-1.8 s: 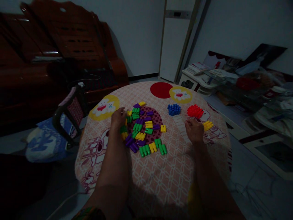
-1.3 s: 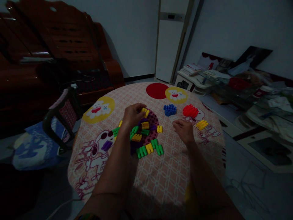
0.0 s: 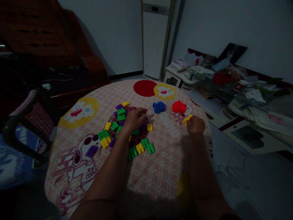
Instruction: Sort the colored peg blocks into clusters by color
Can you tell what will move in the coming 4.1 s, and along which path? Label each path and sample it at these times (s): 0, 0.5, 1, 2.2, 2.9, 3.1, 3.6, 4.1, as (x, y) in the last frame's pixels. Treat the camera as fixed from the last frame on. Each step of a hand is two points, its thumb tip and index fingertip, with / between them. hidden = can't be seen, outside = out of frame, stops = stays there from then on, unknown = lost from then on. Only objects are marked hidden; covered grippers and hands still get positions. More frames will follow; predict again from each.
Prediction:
yellow peg block: (125, 104) (125, 104) hidden (194, 121) (193, 123) hidden hidden hidden
yellow peg block: (134, 125) (134, 125) (134, 125) (134, 125) (134, 125) (134, 125) (135, 126) (152, 123)
left hand: (146, 116)/(148, 112) (135, 111)/(135, 108) unknown
right hand: (189, 121)/(189, 121) (168, 120)/(168, 123) (165, 122)/(165, 124) (196, 118)/(196, 120) (200, 120)/(199, 123) (196, 116)/(195, 119) (171, 118)/(171, 123) (159, 122)/(156, 121)

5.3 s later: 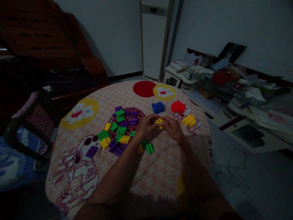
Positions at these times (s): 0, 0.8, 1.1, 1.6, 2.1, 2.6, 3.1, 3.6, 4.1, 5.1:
yellow peg block: (159, 122) (179, 111) (186, 112) (186, 114) hidden hidden hidden hidden hidden hidden
yellow peg block: (125, 139) (125, 139) (125, 139) (125, 139) (125, 139) (125, 139) (131, 142) (150, 129) (180, 113) hidden
left hand: (161, 124)/(160, 119) (177, 115)/(181, 110) (182, 115)/(188, 112) (180, 116)/(188, 111) (149, 108)/(150, 101) (123, 133)/(123, 133) (132, 140)/(130, 137) (149, 130)/(148, 128) (149, 130)/(151, 128) (136, 131)/(137, 131)
right hand: (162, 123)/(158, 120) (145, 155)/(153, 159) (151, 154)/(151, 159) (149, 153)/(149, 158) (150, 138)/(152, 142) (155, 124)/(155, 126) (154, 125)/(152, 124) (152, 131)/(151, 130) (179, 116)/(180, 116) (151, 128)/(152, 125)

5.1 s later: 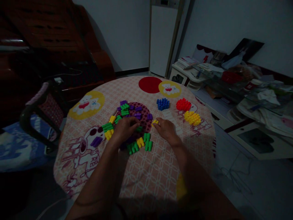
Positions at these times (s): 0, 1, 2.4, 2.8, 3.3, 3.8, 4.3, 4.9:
yellow peg block: (155, 122) (187, 114) hidden hidden hidden hidden hidden hidden
yellow peg block: (141, 142) (144, 140) (166, 121) (190, 116) (178, 122) hidden hidden (169, 127)
yellow peg block: (109, 134) (109, 134) (110, 136) (111, 136) (130, 120) (156, 125) (161, 123) (190, 124)
left hand: (140, 126)/(140, 126) (145, 139)/(145, 137) (113, 132)/(107, 129) (113, 133)/(110, 130) (129, 120)/(127, 114) (158, 128)/(154, 123) (160, 126)/(156, 121) (156, 126)/(157, 124)
right hand: (154, 124)/(156, 122) (187, 119)/(187, 119) (167, 123)/(168, 122) (193, 115)/(194, 114) (180, 122)/(179, 121) (159, 125)/(156, 123) (161, 126)/(160, 123) (193, 125)/(193, 125)

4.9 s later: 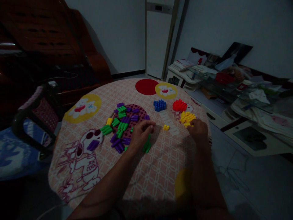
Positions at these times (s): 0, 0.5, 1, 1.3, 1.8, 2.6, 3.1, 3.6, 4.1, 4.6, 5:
yellow peg block: (166, 128) (166, 128) (166, 128) (166, 127) (166, 127) (181, 115) hidden hidden hidden hidden hidden
yellow peg block: (109, 122) (109, 122) (109, 122) (109, 122) (109, 122) (109, 122) (111, 120) (111, 119) (125, 118) (150, 123) (149, 122)
left hand: (154, 127)/(154, 125) (154, 127)/(155, 126) (154, 127)/(154, 126) (154, 127)/(154, 126) (153, 127)/(154, 126) (153, 127)/(154, 127) (113, 119)/(112, 113) (112, 122)/(111, 118) (125, 118)/(124, 116) (149, 125)/(150, 117) (150, 123)/(150, 122)
right hand: (190, 125)/(190, 125) (189, 124)/(192, 123) (187, 125)/(188, 127) (165, 129)/(165, 126) (166, 128)/(166, 129) (181, 115)/(182, 115) (177, 113)/(178, 115) (155, 127)/(156, 129) (150, 129)/(150, 132) (149, 129)/(150, 131) (153, 127)/(150, 127)

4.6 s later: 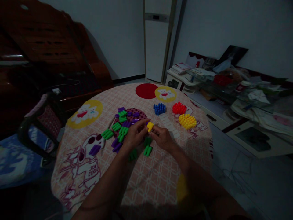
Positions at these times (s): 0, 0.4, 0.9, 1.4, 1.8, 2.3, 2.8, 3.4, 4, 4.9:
yellow peg block: (150, 126) (149, 126) (177, 121) (182, 123) hidden hidden hidden hidden hidden hidden
green peg block: (124, 131) (124, 131) (124, 131) (124, 131) (124, 131) (124, 131) (135, 127) (157, 122) (165, 122) (164, 122)
green peg block: (122, 114) (122, 114) (122, 114) (122, 114) (122, 114) (122, 114) (122, 114) (122, 114) (123, 113) (149, 117)
left hand: (149, 128)/(149, 121) (150, 127)/(150, 125) (151, 128)/(151, 126) (148, 128)/(149, 125) (124, 121)/(126, 118) (119, 128)/(119, 127) (134, 129)/(134, 123) (132, 127)/(133, 121) (123, 116)/(120, 113) (146, 118)/(146, 118)
right hand: (149, 133)/(150, 135) (153, 130)/(151, 131) (177, 121)/(178, 123) (183, 123)/(185, 123) (166, 125)/(167, 128) (152, 129)/(152, 132) (148, 130)/(146, 126) (158, 124)/(159, 124) (164, 126)/(166, 125) (164, 125)/(166, 126)

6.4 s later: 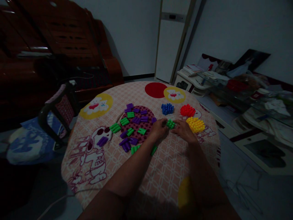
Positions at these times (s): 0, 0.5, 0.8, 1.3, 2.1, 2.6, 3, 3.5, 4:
green peg block: (130, 114) (130, 114) (130, 114) (134, 115) (166, 122) (169, 123) stops
left hand: (167, 128)/(169, 121) (168, 128)/(171, 122) (153, 117)/(154, 111) (132, 116)/(132, 111) (163, 124)/(163, 121) (166, 127)/(167, 124) (166, 128)/(168, 124) (155, 120)/(157, 113) (122, 123)/(121, 120)

